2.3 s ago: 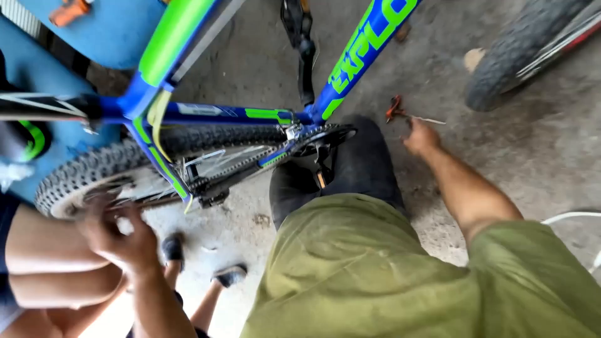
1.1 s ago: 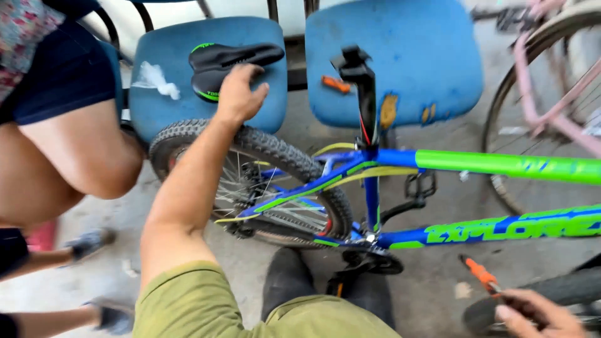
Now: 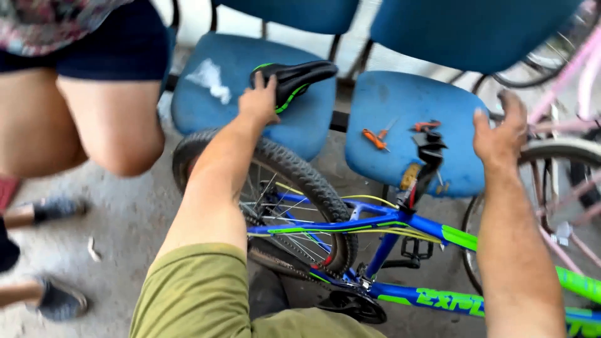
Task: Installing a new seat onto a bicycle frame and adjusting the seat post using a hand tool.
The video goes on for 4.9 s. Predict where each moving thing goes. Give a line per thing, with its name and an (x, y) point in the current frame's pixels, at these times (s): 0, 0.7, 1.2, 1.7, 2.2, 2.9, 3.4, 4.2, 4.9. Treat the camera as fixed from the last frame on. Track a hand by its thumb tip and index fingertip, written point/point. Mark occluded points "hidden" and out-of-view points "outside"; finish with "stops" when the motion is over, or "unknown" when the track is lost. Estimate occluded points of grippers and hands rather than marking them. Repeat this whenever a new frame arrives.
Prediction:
black and green bicycle saddle: (289, 81) (439, 108) (490, 136) (490, 144) (436, 135) (451, 135) (438, 136) (434, 134) (443, 136)
black seat post clamp: (430, 145) (425, 150) (440, 151) (450, 162) (449, 165) (429, 157) (422, 158) (430, 161) hidden
left hand: (277, 123)/(273, 78) (381, 152)/(380, 99) (408, 158)/(434, 98) (417, 167)/(447, 103) (388, 160)/(381, 150) (412, 153)/(412, 142) (403, 153)/(404, 140) (402, 155)/(402, 146) (414, 153)/(416, 142)
right hand: (478, 112)/(500, 93) (418, 174)/(425, 140) (429, 171)/(426, 142) (460, 163)/(452, 134) (452, 162)/(455, 136) (431, 172)/(434, 139) (422, 160)/(423, 135) (426, 171)/(426, 147) (428, 167)/(430, 143)

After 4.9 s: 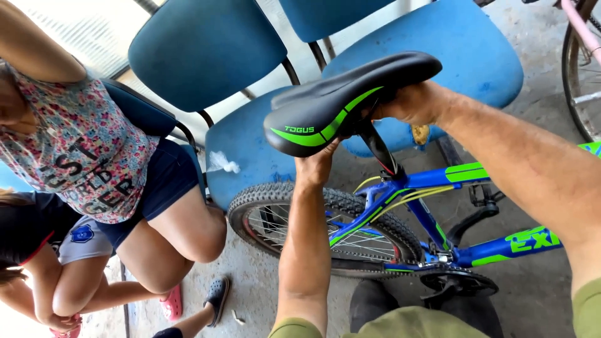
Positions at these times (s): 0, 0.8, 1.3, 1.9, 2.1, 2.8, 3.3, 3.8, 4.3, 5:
black and green bicycle saddle: (346, 100) (344, 101) (339, 97) (339, 104) (335, 97) (314, 107) (318, 92) (293, 109) (323, 96) (308, 202)
left hand: (343, 128)/(339, 117) (332, 131)/(334, 117) (334, 131)/(328, 116) (337, 142)/(327, 110) (321, 133)/(310, 112) (303, 138)/(320, 125) (305, 134)/(313, 119) (287, 148)/(295, 131) (308, 131)/(313, 123) (266, 157)/(288, 144)
right hand: (355, 133)/(343, 113) (354, 127)/(344, 105) (358, 121)/(344, 97) (360, 119)/(351, 106) (364, 120)/(346, 102) (357, 118)/(351, 105) (346, 133)/(347, 103) (347, 127)/(357, 108) (344, 128)/(343, 114) (346, 122)/(343, 113)

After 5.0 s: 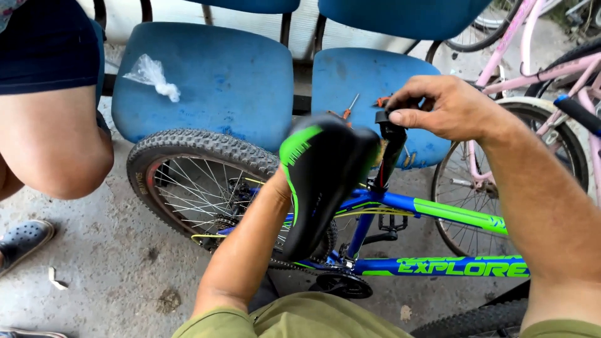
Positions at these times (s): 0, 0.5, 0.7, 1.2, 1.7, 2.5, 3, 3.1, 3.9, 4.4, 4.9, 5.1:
black and green bicycle saddle: (321, 178) (274, 39) (253, 63) (240, 91) stops
left hand: (302, 109)/(326, 108) (258, 46)/(263, 38) (241, 75)/(230, 68) (267, 90)/(259, 75) (393, 148)/(390, 145) (390, 147)/(393, 141) (388, 146)/(393, 144) (397, 153)/(395, 141) (393, 142)/(389, 137) (384, 141)/(390, 147) (387, 146)/(390, 148) (388, 147)/(390, 145)
right hand: (394, 120)/(388, 109) (396, 111)/(389, 104) (397, 109)/(387, 99) (400, 119)/(393, 111) (402, 123)/(400, 116) (398, 126)/(398, 115) (402, 132)/(400, 113) (402, 134)/(399, 112) (400, 132)/(400, 105) (400, 136)/(398, 111) (398, 139)/(399, 115) (394, 136)/(396, 116)

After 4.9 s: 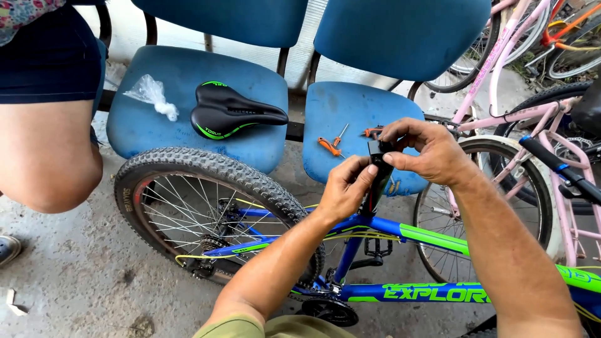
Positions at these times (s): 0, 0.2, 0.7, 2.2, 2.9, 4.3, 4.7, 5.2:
left hand: (373, 166)/(375, 168) (374, 167)/(376, 165) (370, 160)/(371, 134) (235, 142)/(218, 97) (368, 167)/(366, 123) (373, 166)/(364, 150) (376, 168)/(375, 163) (369, 165)/(376, 163)
right hand: (383, 160)/(384, 139) (380, 157)/(381, 139) (383, 158)/(386, 128) (382, 149)/(385, 131) (386, 152)/(392, 132) (384, 147)/(373, 136) stops

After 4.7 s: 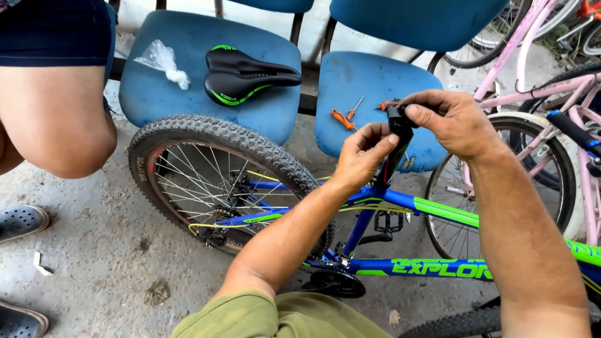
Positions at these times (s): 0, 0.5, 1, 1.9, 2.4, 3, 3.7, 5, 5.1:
black and green bicycle saddle: (247, 75) (247, 75) (247, 75) (247, 75) (247, 75) (247, 75) (311, 61) (497, 107) (501, 108)
left hand: (394, 139)/(392, 135) (387, 136)/(394, 135) (393, 141)/(393, 130) (392, 140)/(395, 132) (391, 139)/(394, 131) (283, 89)/(279, 76) (286, 89)/(272, 65) (376, 122)/(400, 61) (378, 124)/(401, 64)
right hand: (407, 111)/(401, 105) (405, 113)/(400, 106) (404, 113)/(400, 106) (400, 123)/(398, 105) (402, 120)/(400, 103) (404, 123)/(406, 94) (397, 132)/(399, 98) (402, 130)/(407, 106) (404, 132)/(408, 109)

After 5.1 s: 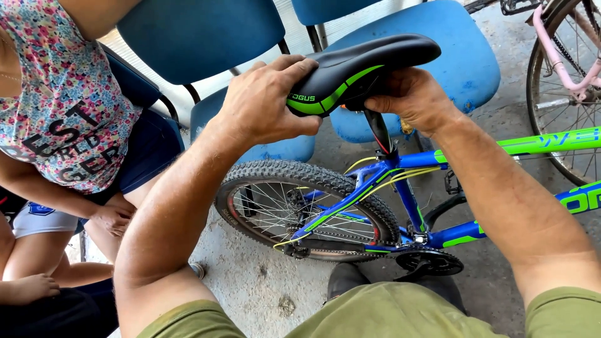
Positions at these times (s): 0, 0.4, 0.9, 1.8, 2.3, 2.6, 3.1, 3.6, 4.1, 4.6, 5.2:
black and green bicycle saddle: (355, 70) (361, 73) (355, 76) (345, 85) (348, 86) (351, 83) (354, 83) (357, 82) (353, 86) (342, 95) (335, 101)
left hand: (316, 120)/(316, 59) (323, 125)/(320, 62) (338, 116)/(337, 108) (350, 109)/(346, 102) (349, 119)/(347, 114) (350, 120)/(347, 116) (347, 126)/(338, 125) (360, 112)/(348, 123) (354, 117)/(348, 120) (347, 119)/(344, 112) (343, 128)/(340, 128)
right hand: (369, 105)/(366, 81) (366, 94)/(366, 70) (368, 94)/(366, 68) (369, 98)/(355, 76) (372, 96)/(357, 82) (373, 95)/(360, 80) (378, 96)/(364, 75) (365, 97)/(365, 88) (359, 109)/(352, 77) (355, 112)/(354, 77) (358, 109)/(356, 84)

